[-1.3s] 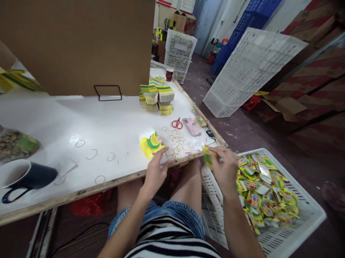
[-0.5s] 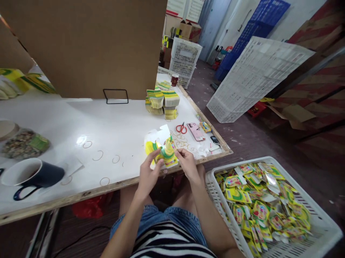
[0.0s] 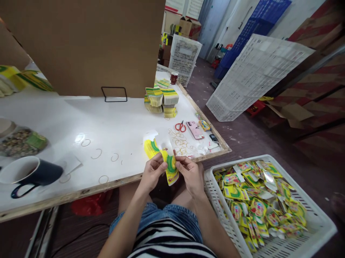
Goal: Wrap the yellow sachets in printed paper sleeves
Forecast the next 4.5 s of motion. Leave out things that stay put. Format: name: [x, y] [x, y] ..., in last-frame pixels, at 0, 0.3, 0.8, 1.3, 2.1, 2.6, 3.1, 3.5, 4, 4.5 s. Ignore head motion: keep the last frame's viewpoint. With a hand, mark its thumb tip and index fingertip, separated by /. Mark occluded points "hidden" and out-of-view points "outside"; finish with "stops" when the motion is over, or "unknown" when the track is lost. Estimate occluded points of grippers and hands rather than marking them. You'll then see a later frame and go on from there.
yellow printed paper sleeve: [170, 166] [172, 162] [178, 175] [178, 171] [180, 170] [208, 161] hidden hidden hidden hidden
yellow printed paper sleeve: hidden hidden [158, 145] [158, 145] [158, 145] [158, 145] [164, 148] [165, 162] [171, 165] [176, 168]
left hand: [167, 165]/[170, 151] [169, 159]/[166, 151] [176, 176]/[173, 161] [178, 171]/[177, 157] [179, 171]/[179, 156] [177, 165]/[177, 152] [163, 162]/[163, 150] [161, 163]/[168, 152] [167, 160]/[169, 156] [174, 169]/[170, 152]
right hand: [174, 163]/[173, 159] [174, 162]/[176, 165] [183, 164]/[181, 163] [188, 160]/[181, 160] [182, 166]/[181, 156] [211, 159]/[209, 158] [168, 148]/[168, 146] [169, 160]/[169, 156] [172, 164]/[172, 163] [180, 163]/[179, 151]

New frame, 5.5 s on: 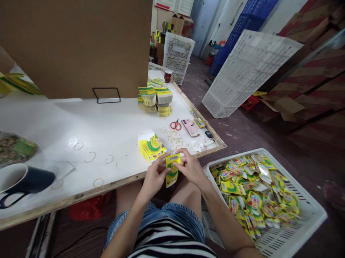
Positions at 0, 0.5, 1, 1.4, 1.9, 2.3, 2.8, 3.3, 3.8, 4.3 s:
yellow printed paper sleeve: [172, 169] [182, 173] hidden hidden hidden hidden hidden hidden hidden hidden
yellow printed paper sleeve: [154, 145] [154, 145] [156, 145] [159, 149] [162, 161] [166, 163] [171, 171] [173, 170] [173, 168] [185, 165]
left hand: [172, 168]/[171, 155] [183, 173]/[183, 160] [161, 161]/[161, 150] [151, 156]/[147, 145] [160, 158]/[162, 155] [166, 165]/[159, 148] [171, 170]/[164, 150] [173, 169]/[172, 156] [172, 167]/[171, 154] [173, 164]/[171, 154]
right hand: [175, 163]/[174, 155] [186, 163]/[182, 159] [174, 150]/[174, 147] [168, 151]/[168, 149] [164, 163]/[165, 160] [170, 164]/[173, 147] [177, 160]/[174, 151] [176, 165]/[174, 155] [175, 164]/[174, 154] [193, 157]/[191, 156]

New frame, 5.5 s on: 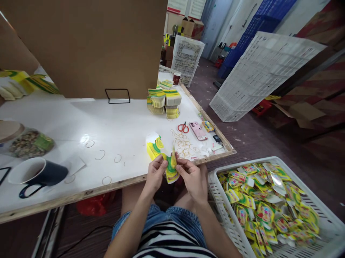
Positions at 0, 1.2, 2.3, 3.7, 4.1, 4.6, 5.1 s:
yellow printed paper sleeve: [171, 167] [170, 177] [176, 175] [182, 175] [181, 173] [182, 173] [185, 176]
left hand: [167, 161]/[170, 156] [172, 169]/[180, 171] [177, 168]/[177, 158] [181, 174]/[176, 156] [180, 172]/[180, 158] [181, 171]/[181, 157] [184, 172]/[182, 160]
right hand: [175, 166]/[175, 161] [181, 167]/[177, 167] [180, 163]/[177, 168] [188, 164]/[185, 160] [187, 166]/[182, 159] [185, 168]/[183, 158] [189, 165]/[190, 163]

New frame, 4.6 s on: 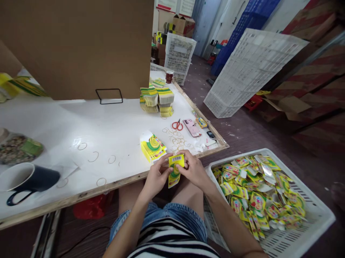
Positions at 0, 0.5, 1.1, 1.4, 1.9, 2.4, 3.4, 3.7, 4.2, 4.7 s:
yellow printed paper sleeve: [154, 145] [154, 145] [154, 145] [154, 145] [154, 145] [157, 145] [166, 163] [167, 163] [168, 165] [173, 171]
left hand: [174, 168]/[174, 155] [177, 169]/[176, 157] [180, 174]/[176, 152] [178, 170]/[173, 152] [179, 174]/[175, 153] [159, 161]/[159, 150] [163, 161]/[164, 156] [165, 160]/[162, 156] [166, 165]/[156, 150] [172, 169]/[166, 151]
right hand: [178, 165]/[176, 156] [182, 162]/[183, 160] [185, 158]/[185, 155] [183, 162]/[182, 158] [185, 160]/[185, 158] [176, 148]/[177, 145] [168, 163]/[169, 162] [169, 162]/[173, 166] [174, 162]/[173, 149] [178, 158]/[177, 147]

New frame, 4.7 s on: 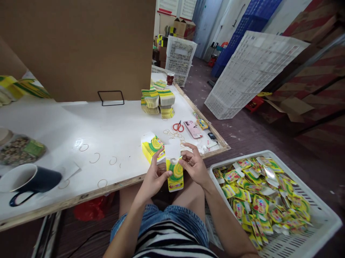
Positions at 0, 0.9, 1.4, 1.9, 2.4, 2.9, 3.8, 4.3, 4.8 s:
yellow printed paper sleeve: [154, 147] [154, 147] [154, 147] [161, 148] [161, 158] [166, 161] [174, 175] [174, 172] [195, 163]
left hand: [174, 171]/[167, 152] [175, 169]/[172, 155] [178, 171]/[176, 158] [163, 164]/[163, 152] [157, 160]/[160, 149] [164, 160]/[159, 154] [173, 172]/[171, 157] [174, 171]/[173, 157] [175, 169]/[174, 155]
right hand: [179, 160]/[178, 149] [177, 165]/[177, 156] [181, 164]/[179, 161] [177, 151]/[178, 148] [167, 157]/[168, 154] [169, 162]/[172, 163] [182, 160]/[175, 158] [178, 165]/[176, 157] [199, 158]/[197, 157]

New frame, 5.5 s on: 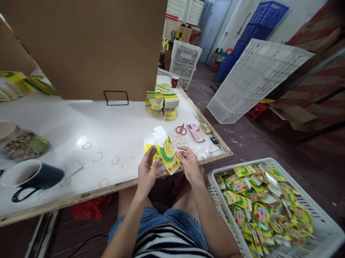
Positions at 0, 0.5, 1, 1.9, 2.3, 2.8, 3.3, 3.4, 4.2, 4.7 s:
yellow printed paper sleeve: [168, 155] [170, 166] [172, 168] [180, 179] [178, 175] [179, 176] [179, 174] [180, 174] hidden hidden
left hand: [160, 159]/[156, 149] [168, 168]/[170, 156] [167, 164]/[169, 157] [178, 179]/[171, 157] [178, 174]/[177, 160] [178, 175]/[179, 159] [178, 174]/[180, 158] [178, 174]/[180, 159] [168, 166]/[168, 154] [161, 160]/[159, 152]
right hand: [176, 154]/[177, 149] [171, 166]/[171, 158] [175, 165]/[175, 165] [186, 164]/[183, 163] [183, 169]/[183, 160] [182, 170]/[183, 161] [183, 169]/[183, 159] [183, 168]/[183, 159] [208, 166]/[207, 161] [175, 152]/[174, 149]

